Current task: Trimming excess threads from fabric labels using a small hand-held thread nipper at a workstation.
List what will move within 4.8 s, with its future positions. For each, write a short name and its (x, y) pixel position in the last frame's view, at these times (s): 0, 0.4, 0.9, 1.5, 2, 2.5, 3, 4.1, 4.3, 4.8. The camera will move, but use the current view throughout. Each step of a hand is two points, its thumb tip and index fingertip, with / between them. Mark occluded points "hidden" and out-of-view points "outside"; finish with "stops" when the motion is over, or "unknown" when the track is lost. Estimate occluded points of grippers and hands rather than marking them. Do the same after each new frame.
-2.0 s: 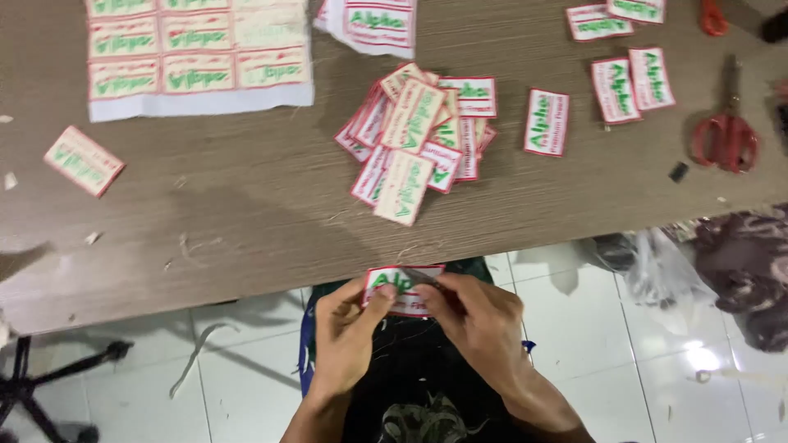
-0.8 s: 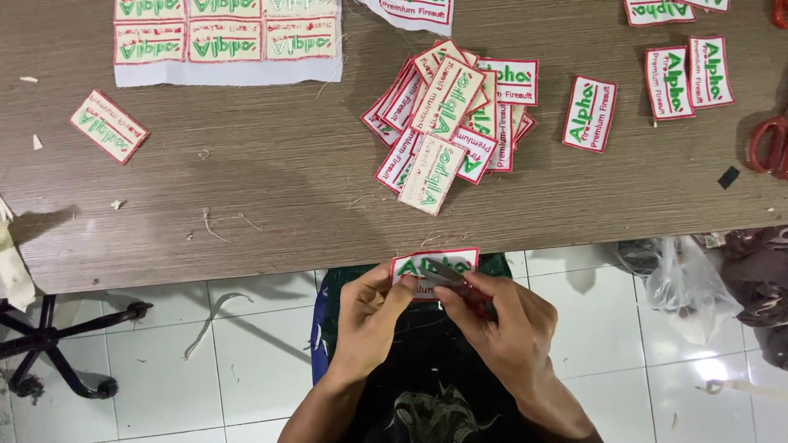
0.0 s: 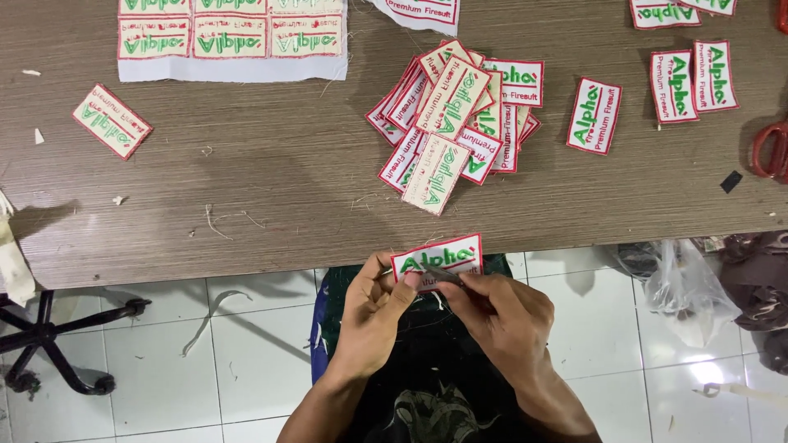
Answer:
red-bordered Alpha fabric label: (437, 262) (439, 259) (442, 255) (441, 265) (436, 251) (435, 257) (444, 256) (447, 223) (449, 213) (492, 202)
red-handled thread nipper: (453, 281) (449, 280) (455, 281) (453, 288) (453, 275) (458, 282) (457, 283) outside outside (594, 233)
left hand: (415, 277)/(413, 265) (415, 277)/(408, 269) (411, 283)/(404, 270) (415, 290)/(424, 286) (410, 274)/(420, 265) (412, 281)/(422, 268) (422, 285)/(430, 273) (424, 244)/(424, 235) (424, 236)/(427, 228) (470, 237)/(470, 224)
right hand: (445, 287)/(466, 281) (445, 287)/(462, 280) (445, 289)/(472, 278) (445, 304)/(473, 281) (444, 282)/(467, 266) (446, 293)/(468, 274) (450, 293)/(466, 279) outside outside (577, 236)/(582, 220)

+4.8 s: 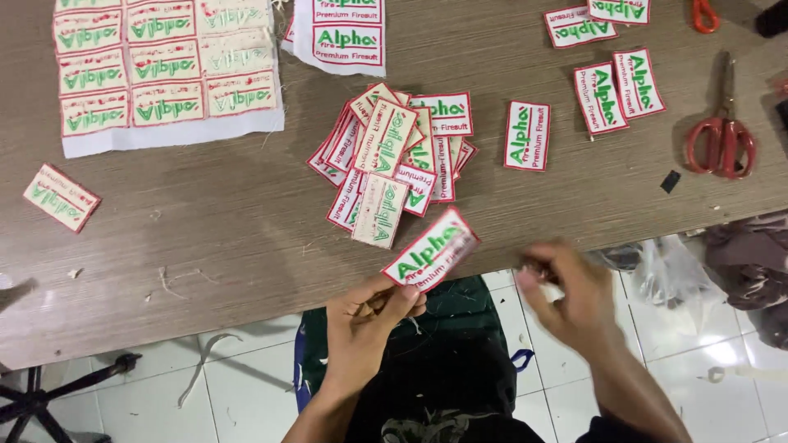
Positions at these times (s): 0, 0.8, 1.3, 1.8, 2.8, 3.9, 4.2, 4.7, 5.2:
red-bordered Alpha fabric label: (431, 253) (425, 279) (421, 277) (417, 276) (415, 290) (399, 295) stops
red-handled thread nipper: (538, 269) (449, 298) (448, 302) (449, 302) (454, 279) (448, 272) (407, 302) (404, 300) (413, 314)
left hand: (411, 292)/(413, 276) (407, 307)/(393, 266) (396, 304)/(379, 263) (395, 306)/(376, 266) (391, 312)/(374, 276) (375, 306)/(373, 289) (367, 311)/(370, 288) (374, 320)/(369, 301) (372, 321)/(367, 304)
right hand: (522, 274)/(526, 257) (433, 306)/(452, 292) (429, 311)/(447, 295) (429, 311)/(451, 290) (437, 298)/(451, 265) (452, 279)/(452, 264) (398, 312)/(420, 299) (394, 321)/(417, 301) (401, 326)/(421, 306)

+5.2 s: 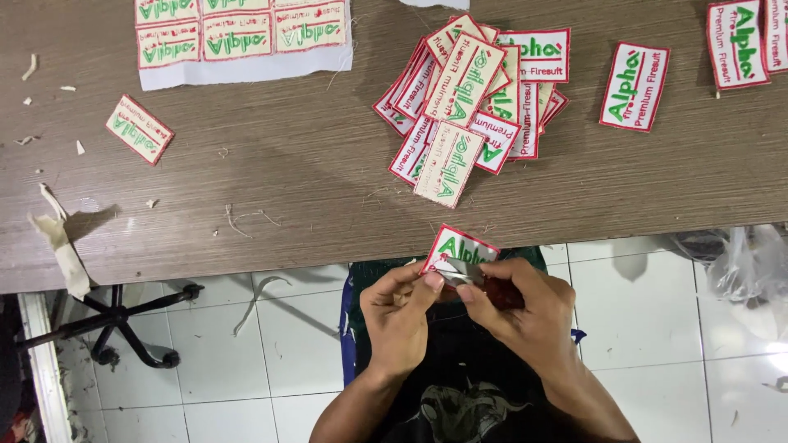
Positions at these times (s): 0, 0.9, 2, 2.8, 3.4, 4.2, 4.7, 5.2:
red-bordered Alpha fabric label: (461, 257) (468, 285) (448, 299) (448, 298) (451, 305) (448, 309) (439, 299) (471, 259)
red-handled thread nipper: (478, 278) (501, 263) (481, 282) (487, 289) (498, 284) (498, 274) (513, 258) (537, 256)
left hand: (433, 281)/(429, 262) (445, 293)/(442, 275) (438, 283)/(435, 243) (430, 280)/(439, 263) (437, 281)/(445, 270) (437, 286)/(439, 274) (424, 278)/(425, 271) (467, 357)/(472, 319)
right hand: (464, 289)/(487, 271) (468, 278)/(480, 249) (467, 297)/(496, 275) (468, 302)/(498, 282) (483, 301)/(514, 272) (487, 286)/(506, 259) (493, 278)/(486, 267) (497, 247)/(494, 259)

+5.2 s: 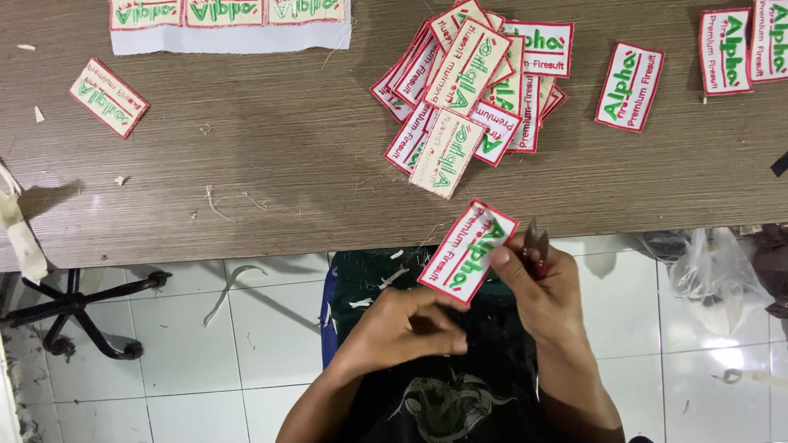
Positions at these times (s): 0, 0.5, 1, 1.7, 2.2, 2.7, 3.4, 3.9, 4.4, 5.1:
red-bordered Alpha fabric label: (468, 252) (458, 261) (446, 242) (448, 241) (447, 245) (445, 249) (446, 254) (449, 263) (441, 255) (443, 255)
red-handled thread nipper: (534, 251) (519, 253) (469, 275) (470, 274) (482, 270) (492, 270) (491, 280) (501, 269) (490, 292) (479, 286)
left hand: (462, 350)/(466, 312) (435, 284)/(438, 265) (425, 272)/(430, 255) (434, 276)/(439, 253) (425, 276)/(429, 254) (431, 273)/(437, 250) (436, 279)/(441, 254) (438, 281)/(440, 260) (428, 279)/(430, 260) (432, 279)/(436, 266)
right hand: (495, 241)/(490, 253) (481, 247)/(483, 258) (452, 283)/(481, 269) (450, 280)/(478, 271) (468, 279)/(496, 270) (475, 275)/(506, 270) (470, 280)/(501, 274) (515, 270)/(501, 268) (468, 296)/(496, 285) (459, 285)/(486, 277)

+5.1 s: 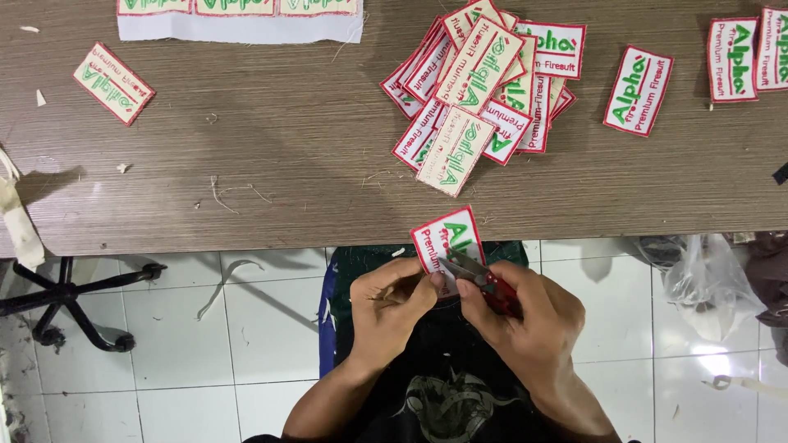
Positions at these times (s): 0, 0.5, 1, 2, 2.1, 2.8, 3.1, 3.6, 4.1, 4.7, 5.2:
red-bordered Alpha fabric label: (451, 251) (452, 252) (437, 230) (440, 257) (435, 251) (441, 256) (447, 255) (447, 260) (447, 262) (446, 262) (446, 268)
red-handled thread nipper: (485, 283) (475, 265) (625, 309) (498, 259) (482, 269) (544, 286) (468, 293) (559, 273) (552, 248) (537, 237) (484, 284)
left hand: (439, 274)/(443, 262) (447, 276)/(452, 270) (427, 251)/(434, 246) (427, 279)/(417, 241) (425, 275)/(416, 239) (430, 278)/(412, 234) (434, 285)/(417, 235) (436, 280)/(422, 233) (435, 283)/(415, 233) (436, 285)/(424, 237) (435, 289)/(427, 245)
right hand: (465, 282)/(492, 274) (470, 281)/(473, 274) (626, 363)/(589, 303) (484, 265)/(508, 241) (473, 280)/(492, 259) (517, 298)/(514, 268) (459, 272)/(446, 254) (520, 245)/(530, 233) (516, 223)/(516, 231) (515, 226)/(508, 223) (462, 291)/(490, 275)

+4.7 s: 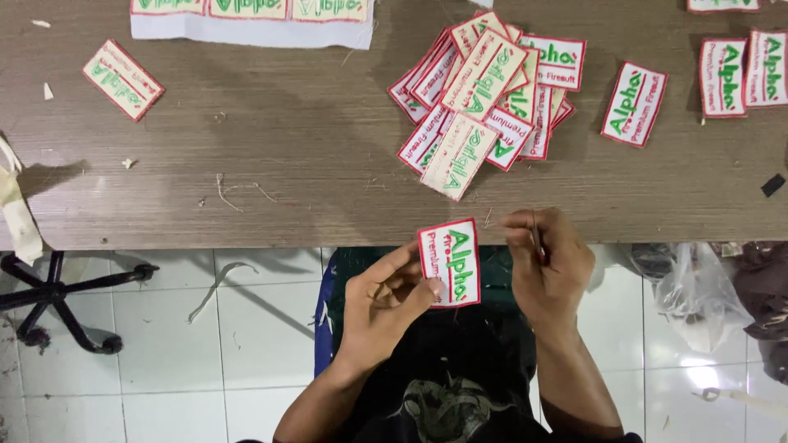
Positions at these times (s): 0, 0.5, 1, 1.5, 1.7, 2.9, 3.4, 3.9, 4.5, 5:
red-bordered Alpha fabric label: (449, 263) (449, 270) (446, 272) (451, 277) (450, 274) (448, 264) (454, 268) (453, 281) (451, 287) (466, 290)
red-handled thread nipper: (538, 241) (487, 286) (500, 290) (488, 288) (503, 281) (479, 290) (487, 292) (496, 296) (500, 290) (518, 267)
left hand: (440, 286)/(427, 239) (438, 290)/(430, 247) (433, 292)/(425, 253) (439, 292)/(432, 249) (438, 290)/(429, 250) (423, 279)/(429, 251) (429, 284)/(429, 254) (432, 291)/(433, 274) (433, 291)/(434, 275) (441, 293)/(448, 270)
right hand: (517, 230)/(509, 228) (466, 292)/(492, 277) (479, 295)/(504, 281) (469, 290)/(492, 280) (487, 284)/(506, 277) (463, 298)/(494, 283) (470, 297)/(501, 284) (482, 302)/(506, 290) (491, 305)/(510, 289) (496, 264)/(505, 247)

